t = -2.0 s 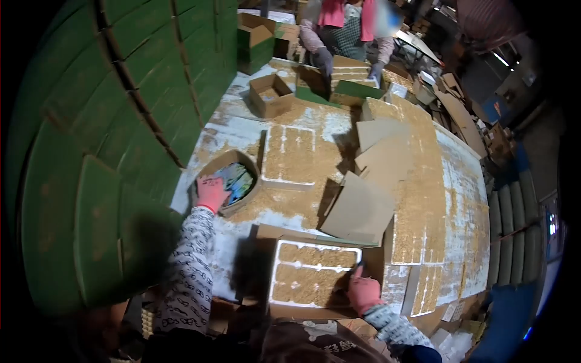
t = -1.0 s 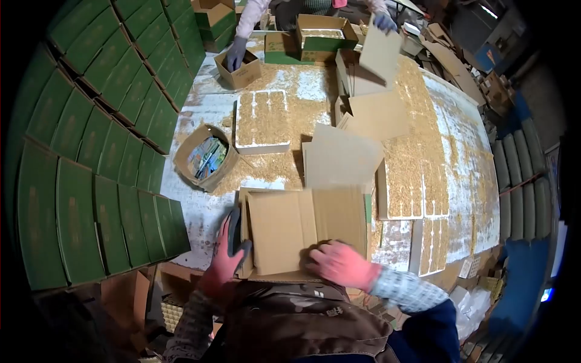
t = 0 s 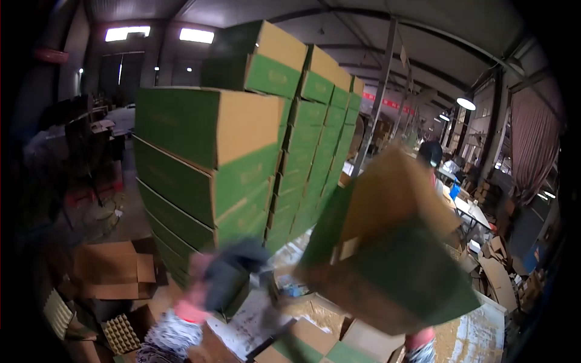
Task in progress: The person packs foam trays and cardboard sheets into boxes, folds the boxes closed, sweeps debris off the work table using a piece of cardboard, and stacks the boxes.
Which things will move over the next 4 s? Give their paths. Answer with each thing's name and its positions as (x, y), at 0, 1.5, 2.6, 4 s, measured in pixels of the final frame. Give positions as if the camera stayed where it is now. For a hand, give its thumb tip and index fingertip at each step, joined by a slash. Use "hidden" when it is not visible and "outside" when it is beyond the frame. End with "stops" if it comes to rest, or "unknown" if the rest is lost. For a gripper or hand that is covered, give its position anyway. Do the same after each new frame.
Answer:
green and brown cardboard box: (386, 245) (207, 92) stops
green and brown cardboard box: (318, 349) (348, 356) (351, 362) outside
white foam tray of husks: outside outside outside (410, 347)
left hand: (237, 261)/(242, 249) outside (308, 358)/(317, 334) (325, 339)/(322, 334)
right hand: (383, 284)/(374, 272) outside (390, 345)/(395, 336) outside

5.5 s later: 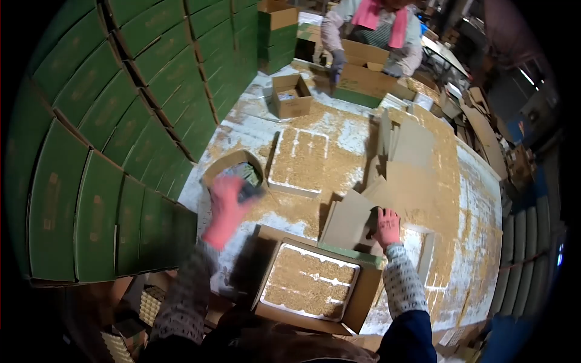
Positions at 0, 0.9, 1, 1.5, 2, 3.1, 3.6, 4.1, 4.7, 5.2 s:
green and brown cardboard box: (313, 283) (313, 286) (305, 284) (402, 96) hidden hidden hidden hidden hidden hidden
green and brown cardboard box: hidden hidden hidden (291, 270) (291, 270) (291, 270) (291, 270) (312, 287) (353, 317) (322, 304)
cardboard sheet: (354, 222) (311, 288) (305, 284) hidden hidden hidden hidden hidden hidden hidden
left hand: (259, 202)/(250, 194) (280, 299)/(291, 281) (278, 293)/(274, 262) (80, 305)/(65, 249) unknown
right hand: (374, 235)/(381, 208) (348, 292)/(368, 269) (339, 291)/(363, 267) (516, 269)/(462, 159) unknown

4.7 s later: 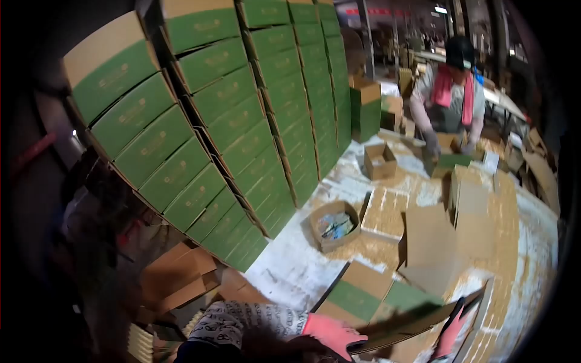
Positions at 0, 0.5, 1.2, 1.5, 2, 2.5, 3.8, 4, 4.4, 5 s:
green and brown cardboard box: (418, 329) (395, 312) (394, 301) (377, 307) (396, 309) (398, 306) (402, 303) (399, 303) (396, 306) (408, 206)
white foam tray of husks: (474, 356) (474, 356) (474, 356) (469, 357) (455, 321) (399, 306) hidden hidden hidden hidden
white foam tray of husks: (385, 213) (385, 213) (385, 213) (385, 213) (385, 213) (385, 213) (385, 213) (385, 213) (385, 213) (397, 212)
cardboard sheet: (429, 238) (429, 238) (429, 238) (429, 238) (429, 238) (429, 238) (405, 302) (397, 301) (392, 306) hidden
rounded cardboard container of packets: (334, 226) (334, 226) (334, 226) (334, 226) (334, 226) (334, 226) (334, 226) (334, 226) (334, 226) (316, 241)
left hand: (346, 357)/(355, 339) (349, 341)/(368, 319) (348, 267)/(358, 261) (360, 276)/(359, 264) (381, 283)/(380, 273) (372, 288)/(373, 273) (368, 298)/(369, 274) (359, 298)/(359, 277) (374, 304)/(368, 285) (315, 264)/(314, 253)
right hand: (467, 308)/(478, 297) (386, 323)/(387, 304) (414, 350)/(434, 333) outside outside/(455, 354) (421, 326)/(435, 311) (409, 334)/(406, 327) (428, 326)/(433, 309) (420, 313)/(423, 312) (415, 230)/(411, 230)

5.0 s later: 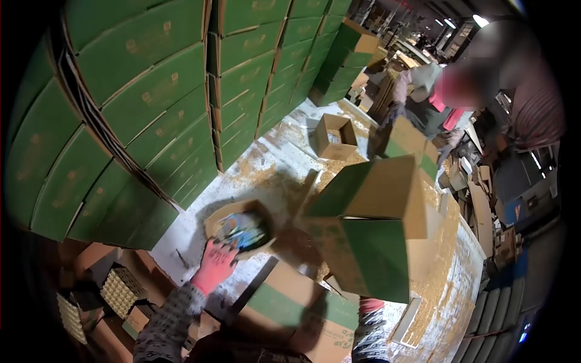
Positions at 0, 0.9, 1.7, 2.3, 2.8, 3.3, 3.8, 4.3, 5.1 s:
green and brown cardboard box: (372, 227) (319, 176) (288, 176) stops
green and brown cardboard box: (295, 313) (295, 313) (322, 322) (356, 348) (363, 325) (366, 326) (359, 330) (353, 335) (335, 316)
white foam tray of husks: (345, 210) (369, 217) (362, 227) stops
rounded cardboard container of packets: (240, 230) (224, 245) stops
left hand: (237, 264)/(237, 248) (321, 231)/(317, 219) (267, 347)/(277, 314) (320, 360)/(328, 342) (314, 352)/(340, 337) (352, 338)/(369, 313) (337, 341)/(358, 312) (323, 330)/(322, 303) (330, 298)/(330, 285)
right hand: (371, 257)/(363, 250) (347, 210)/(344, 204) (362, 362)/(363, 356) (373, 360)/(386, 350) (437, 318)/(433, 305) (414, 299)/(411, 294) (381, 331)/(384, 319) (384, 344)/(389, 347) (419, 341)/(419, 347)

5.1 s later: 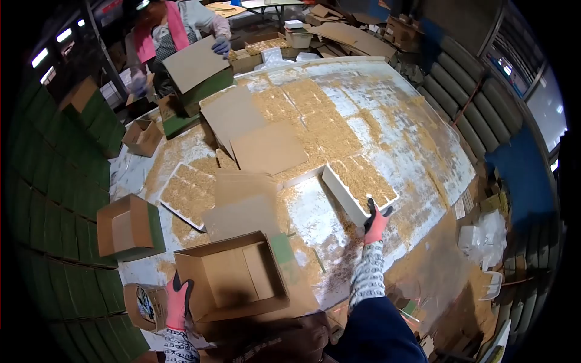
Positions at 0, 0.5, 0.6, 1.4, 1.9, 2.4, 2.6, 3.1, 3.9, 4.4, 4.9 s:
green and brown cardboard box: (231, 281) (235, 310) (253, 295) (229, 301) (229, 301) (229, 301) (230, 297) (245, 290) (138, 214) (120, 223) (120, 223)
green and brown cardboard box: hidden hidden hidden hidden hidden hidden hidden hidden (260, 281) (260, 281) (271, 294)
white foam tray of husks: (360, 189) (226, 274) (237, 265) (234, 295) (234, 295) (234, 295) hidden hidden hidden hidden hidden
cardboard sheet: (241, 218) (241, 218) (241, 218) (224, 226) (230, 228) (174, 268) (220, 305) (228, 298) (134, 222) (116, 227) (116, 227)
small colorful packet: hidden hidden hidden hidden (141, 312) (209, 313) hidden hidden hidden hidden hidden
left hand: (188, 282)/(184, 271) (179, 286)/(185, 274) (188, 282)/(187, 273) (151, 303)/(144, 299) (146, 310)/(138, 308) (194, 322)/(181, 308) (186, 321)/(167, 305) (209, 314)/(194, 295) (124, 269)/(123, 259) (134, 302)/(123, 293) outside/(210, 351)
right hand: (371, 203)/(388, 202) (286, 301)/(269, 280) (272, 289)/(267, 260) (246, 227)/(232, 195) (249, 224)/(234, 195) (216, 278)/(197, 270) (245, 321)/(227, 312) (257, 281)/(262, 269) (148, 210)/(152, 204) (232, 249)/(242, 228) (322, 268)/(322, 241)

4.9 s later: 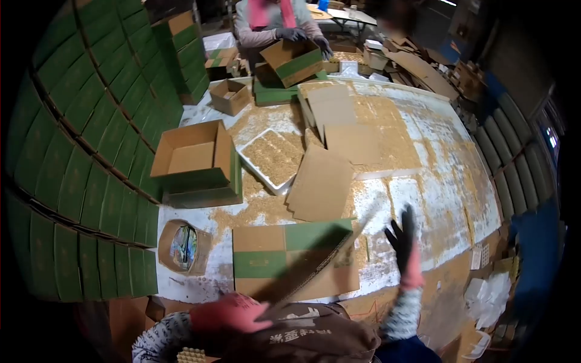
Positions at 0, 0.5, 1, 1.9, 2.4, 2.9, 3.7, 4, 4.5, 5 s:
green and brown cardboard box: (309, 272) (294, 264) (288, 258) (280, 265) (291, 252) (297, 256) (301, 255) (300, 253) (300, 253) (303, 271)
white foam tray of husks: hidden (382, 160) (382, 160) (386, 145) (421, 165) (313, 235) (295, 253) (295, 253) (295, 253) hidden
cardboard sheet: (352, 143) (352, 143) (352, 143) (352, 143) (428, 137) (402, 187) (399, 179) (376, 168) (365, 192) (291, 249)
left hand: (267, 326)/(261, 300) (278, 312)/(283, 284) (262, 268)/(253, 246) (249, 254)/(239, 243) (256, 244)/(252, 228) (260, 240)/(255, 230) (237, 254)/(234, 246) (184, 249)/(176, 247) (178, 249)/(164, 247) (274, 267)/(260, 244)
right hand: (401, 229)/(399, 214) (308, 274)/(297, 257) (337, 249)/(356, 231) (379, 160)/(397, 173) (424, 202)/(440, 189) (352, 252)/(353, 227) (392, 197)/(399, 180) (397, 184)/(410, 163) (421, 202)/(425, 182) (351, 226)/(345, 215)

